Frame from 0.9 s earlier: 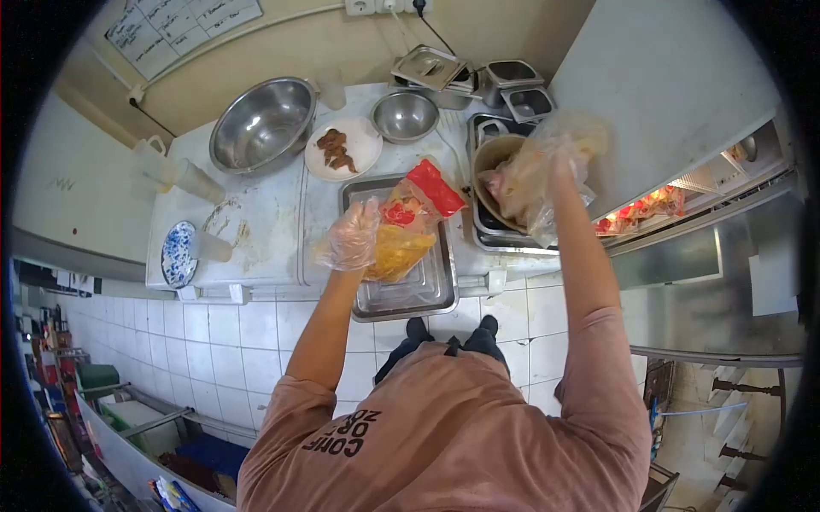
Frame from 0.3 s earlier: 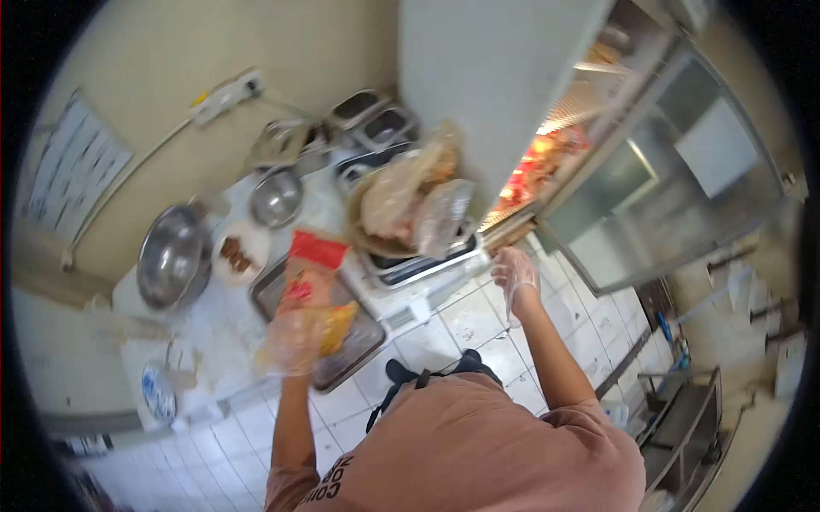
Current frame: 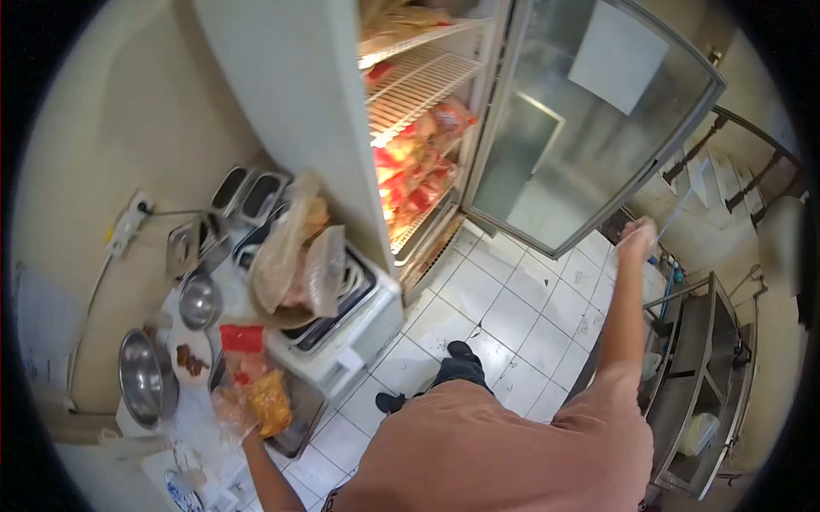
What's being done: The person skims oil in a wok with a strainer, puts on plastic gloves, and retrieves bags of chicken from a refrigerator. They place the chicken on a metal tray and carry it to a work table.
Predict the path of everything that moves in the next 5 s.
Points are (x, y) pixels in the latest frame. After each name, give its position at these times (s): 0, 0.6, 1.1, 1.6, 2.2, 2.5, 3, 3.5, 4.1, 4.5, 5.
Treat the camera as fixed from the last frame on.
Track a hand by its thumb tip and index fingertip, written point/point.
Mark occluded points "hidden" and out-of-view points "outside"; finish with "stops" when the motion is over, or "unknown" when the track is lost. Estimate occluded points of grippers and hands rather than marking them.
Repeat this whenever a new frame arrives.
metal tray: (272, 403) (272, 403) (273, 405) (269, 396) (289, 423) (287, 481) outside outside hidden outside hidden
bag of yellow marinated chicken: (260, 406) (250, 409) (250, 413) (261, 401) (278, 434) (280, 493) outside outside hidden hidden hidden
red-labelled bag of chicken: (243, 353) (243, 353) (242, 355) (252, 347) (270, 374) (245, 438) outside hidden hidden hidden hidden
stained empty clear plastic bag: (287, 243) (287, 243) (287, 243) (287, 243) (283, 253) (276, 242) (212, 293) (132, 375) outside outside hidden
glass refrigerator door: (589, 128) (583, 118) (584, 132) (456, 125) (322, 240) (322, 240) (322, 240) (322, 240) hidden hidden hidden
left hand: (236, 385)/(222, 390) (257, 415)/(232, 429) (292, 441)/(300, 437) (292, 443)/(290, 439) (311, 469)/(304, 460) outside/(320, 510) outside outside unknown
right hand: (644, 220)/(637, 223) (671, 148)/(668, 146) (601, 238)/(604, 238) (439, 232)/(454, 201) (284, 250)/(262, 241) (268, 287)/(262, 278) (244, 381)/(241, 368) (123, 423)/(124, 406) unknown

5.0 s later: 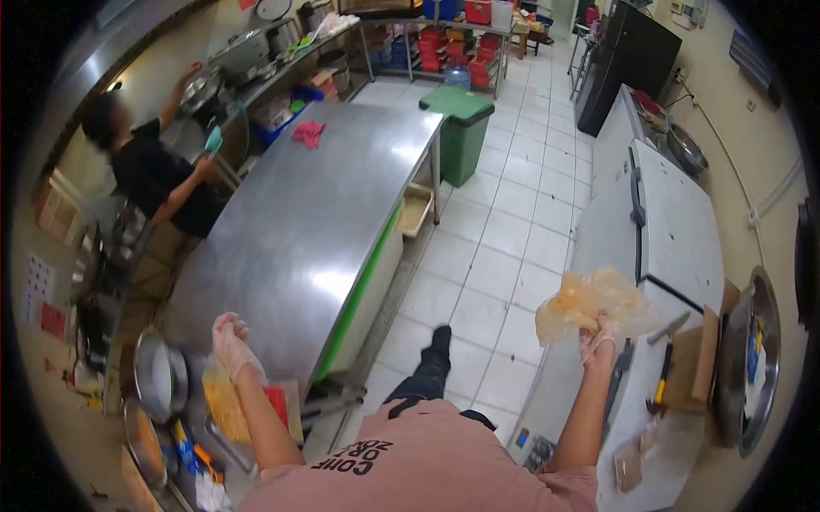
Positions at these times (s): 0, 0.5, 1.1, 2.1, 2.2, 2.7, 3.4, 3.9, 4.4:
stained empty clear plastic bag: (592, 307) (616, 259) (577, 89) (458, 86) hidden hidden hidden hidden hidden
left hand: (230, 324)/(231, 317) (491, 147)/(492, 151) (470, 119)/(472, 120) (475, 101)/(478, 109) (470, 96)/(473, 103) (391, 63)/(390, 67) (399, 95)/(401, 95) (319, 92)/(323, 92) (269, 111)/(272, 111)
right hand: (601, 318)/(602, 310) (629, 258)/(624, 257) (587, 94)/(584, 95) (474, 74)/(471, 80) (462, 66)/(460, 70) (433, 44)/(434, 47) (315, 95)/(317, 100) (249, 152)/(252, 156) (246, 217)/(251, 224)

